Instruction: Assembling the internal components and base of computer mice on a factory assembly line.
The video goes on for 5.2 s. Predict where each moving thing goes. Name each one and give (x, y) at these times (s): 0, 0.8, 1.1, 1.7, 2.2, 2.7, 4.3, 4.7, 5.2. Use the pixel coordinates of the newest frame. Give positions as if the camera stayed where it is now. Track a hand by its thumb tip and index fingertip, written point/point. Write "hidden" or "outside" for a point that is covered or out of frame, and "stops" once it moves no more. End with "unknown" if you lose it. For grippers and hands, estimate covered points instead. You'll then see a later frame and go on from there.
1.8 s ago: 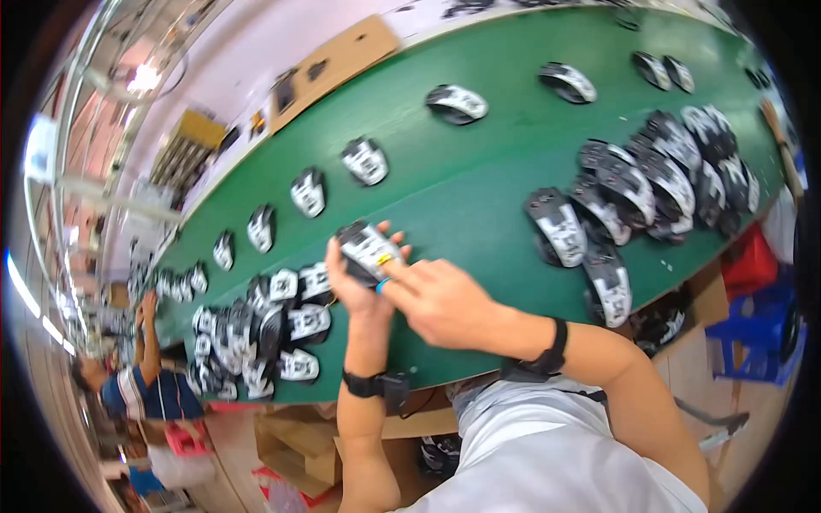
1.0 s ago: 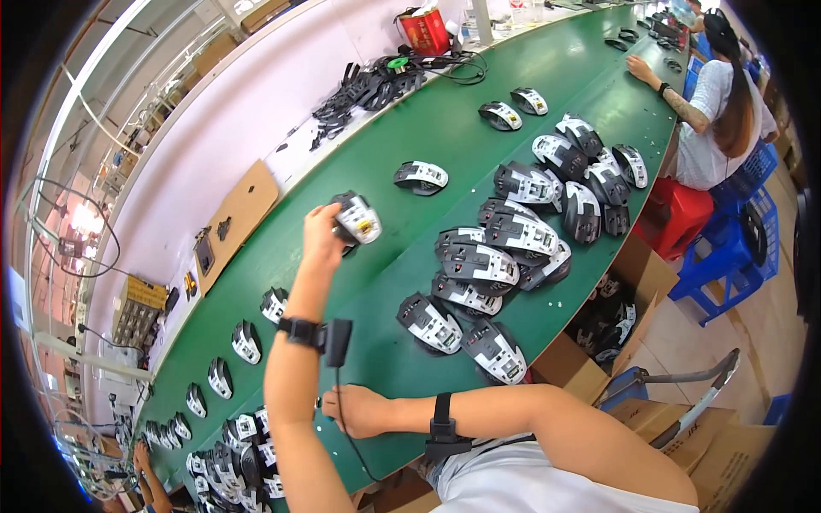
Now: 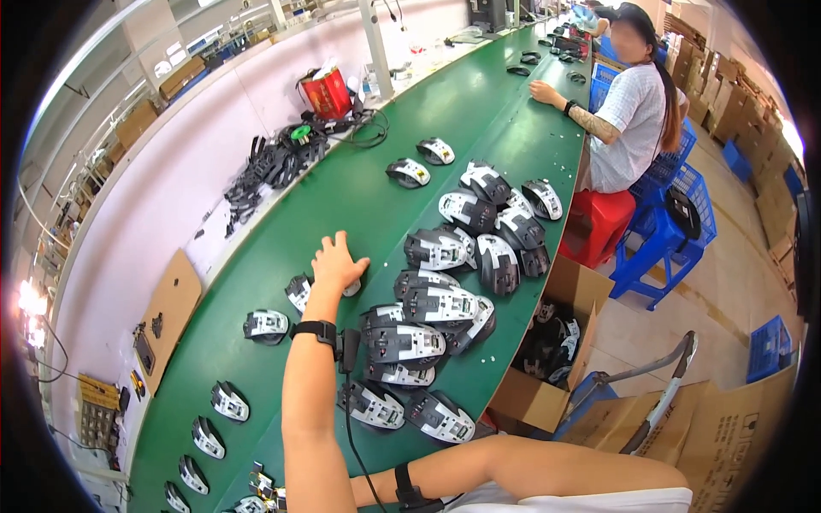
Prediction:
black and white mouse body: (348, 280) (278, 316) (285, 311) (292, 340) (240, 352) hidden hidden hidden hidden
black and white mouse body: (266, 326) (266, 326) (266, 326) (266, 326) (266, 326) (266, 326) (266, 326) (266, 326) (240, 371)
left hand: (370, 264)/(339, 233) (265, 315)/(255, 320) (296, 301)/(253, 305) (302, 356)/(267, 321) (245, 363)/(233, 331) outside/(251, 509) outside (250, 511)/(234, 502) (234, 396)/(206, 394)
right hand: outside/(286, 502) (317, 502)/(309, 493) (303, 500)/(292, 491) (313, 500)/(308, 493) (314, 497)/(309, 495) (319, 500)/(313, 495) (324, 479)/(318, 475) (314, 487)/(306, 479) (247, 379)/(238, 351)

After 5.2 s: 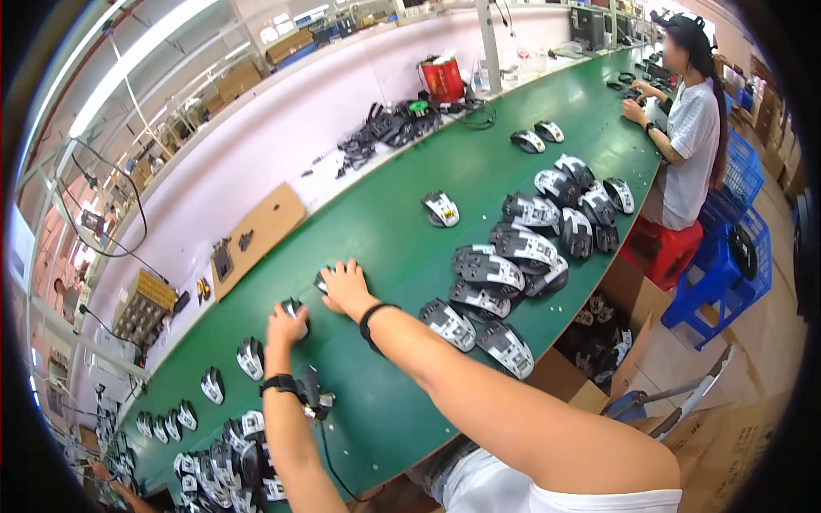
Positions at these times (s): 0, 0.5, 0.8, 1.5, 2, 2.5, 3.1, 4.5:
black and white mouse body: (328, 278) (317, 284) (335, 296) (331, 294) (261, 485) hidden hidden hidden
black and white mouse body: (294, 314) (304, 277) (306, 278) (309, 280) (278, 478) hidden hidden hidden
left hand: (306, 309)/(277, 304) (303, 273)/(295, 277) (317, 272)/(303, 273) (313, 273)/(302, 282) (274, 475)/(257, 454) outside (221, 481)/(219, 475) (242, 385)/(252, 344)
right hand: (326, 295)/(327, 268) (314, 268)/(313, 270) (341, 269)/(332, 274) (340, 266)/(325, 269) (283, 487)/(251, 446) outside (399, 465)/(382, 462) (347, 398)/(323, 374)

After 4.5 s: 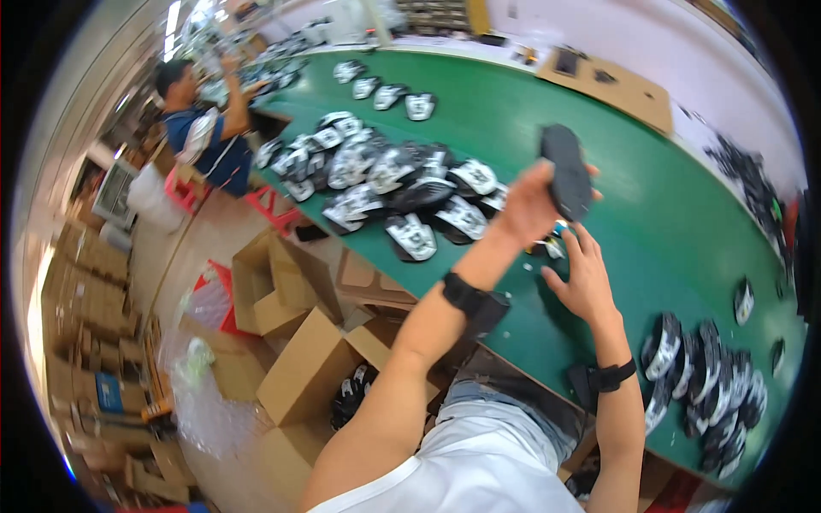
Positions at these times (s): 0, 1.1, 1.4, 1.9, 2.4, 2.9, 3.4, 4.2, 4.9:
black and white mouse body: (564, 171) (604, 208) (602, 231) (605, 242) (608, 249) (605, 245) (611, 254) (609, 252) (596, 231)
small battery with yellow tape and wires: hidden hidden (614, 287) (617, 285) (623, 283) (630, 281) (627, 290) (618, 300) (611, 306)
left hand: (537, 159)/(575, 148) (591, 189)/(613, 194) (597, 210)/(607, 221) (604, 220)/(612, 232) (612, 234)/(615, 242) (596, 216)/(619, 246) (606, 229)/(622, 251) (614, 238)/(620, 238) (589, 213)/(608, 222)
right hand: (552, 271)/(566, 235) (576, 279)/(584, 257) (624, 269)/(624, 265) (619, 273)/(621, 264) (621, 277)/(624, 269) (622, 277)/(630, 263) (647, 274)/(650, 264) (634, 277)/(633, 268) (628, 271)/(621, 274)

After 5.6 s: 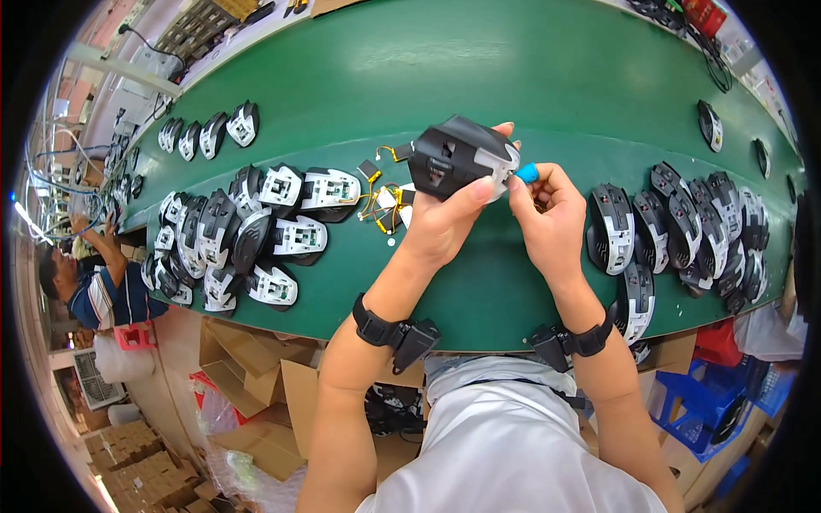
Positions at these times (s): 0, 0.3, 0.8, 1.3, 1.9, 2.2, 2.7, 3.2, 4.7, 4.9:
black and white mouse body: (463, 159) (470, 173) (461, 158) (447, 160) (459, 169) (484, 179) (530, 144) (532, 143) (433, 140) (470, 150)
small battery with yellow tape and wires: hidden hidden hidden (495, 199) (494, 233) (494, 269) (498, 226) (499, 221) (514, 172) (554, 155)
left hand: (490, 184)/(487, 131) (494, 197)/(496, 131) (472, 167)/(483, 123) (395, 132)/(468, 121) (429, 155)/(479, 125) (459, 146)/(490, 158) (504, 189)/(490, 125) (507, 185)/(490, 122) (430, 135)/(448, 119) (468, 146)/(474, 134)
right hand: (510, 182)/(516, 185) (510, 180)/(516, 185) (508, 169)/(520, 167) (498, 184)/(510, 165) (500, 197)/(481, 188) (509, 179)/(477, 182) (542, 161)/(524, 142) (539, 166)/(527, 142) (507, 182)/(500, 171) (542, 161)/(540, 142)

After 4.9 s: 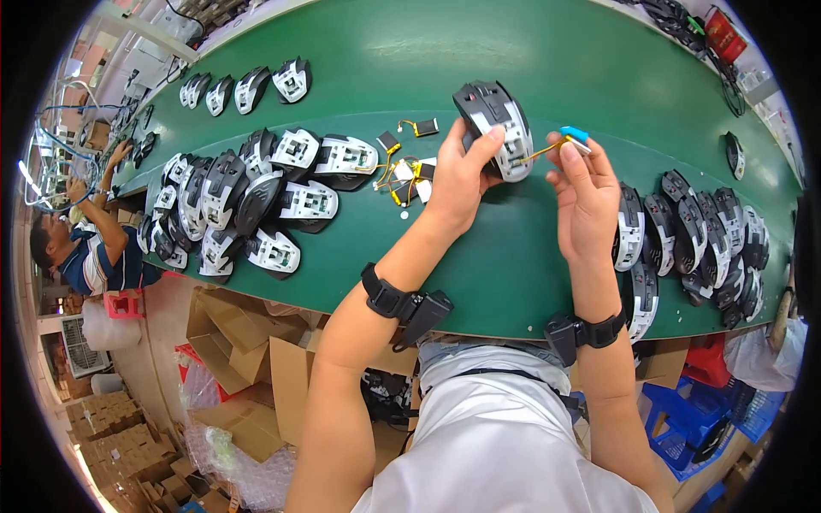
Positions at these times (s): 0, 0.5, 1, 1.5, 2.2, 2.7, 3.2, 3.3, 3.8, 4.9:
black and white mouse body: (495, 131) (496, 133) (485, 128) (489, 126) (493, 127) (493, 131) (495, 123) (492, 121) (479, 124) (529, 44)
small battery with yellow tape and wires: (576, 145) (526, 166) (505, 164) (498, 169) (508, 175) (510, 163) (531, 152) (528, 149) (510, 139) (539, 52)
left hand: (495, 126)/(500, 117) (457, 111)/(509, 111) (449, 108)/(495, 107) (456, 107)/(480, 115) (465, 119)/(506, 126) (462, 115)/(506, 119) (495, 134)/(512, 134) (506, 144)/(515, 138) (458, 113)/(495, 110) (462, 60)/(444, 44)
right hand: (564, 148)/(563, 132) (533, 168)/(531, 146) (510, 181)/(523, 158) (510, 190)/(516, 181) (506, 190)/(522, 175) (517, 181)/(533, 165) (534, 166)/(535, 162) (537, 162)/(530, 159) (526, 186)/(527, 160) (502, 197)/(500, 183)

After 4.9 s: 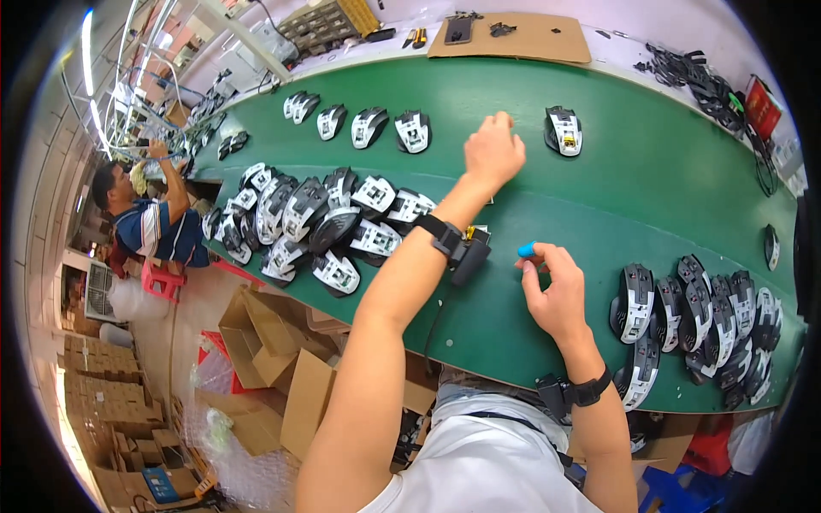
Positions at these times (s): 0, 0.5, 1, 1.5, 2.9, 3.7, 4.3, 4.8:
black and white mouse body: (412, 131) (451, 127) (449, 133) (503, 198) (509, 225) (510, 235) stops
small battery with yellow tape and wires: (477, 197) (477, 197) (462, 195) hidden (573, 270) (553, 274) (546, 280) (542, 286)
left hand: (517, 139)/(504, 122) (460, 129)/(443, 105) (466, 124)/(424, 105) (492, 164)/(509, 172) (495, 196)/(530, 181) (505, 192)/(528, 201) (495, 190)/(521, 206) (495, 194)/(520, 209)
right hand: (531, 265)/(530, 253) (513, 264)/(515, 253) (463, 201)/(459, 185) (537, 207)/(533, 211) (568, 238)/(571, 238) (534, 273)/(539, 263) (527, 272)/(535, 260) (516, 283)/(527, 275)

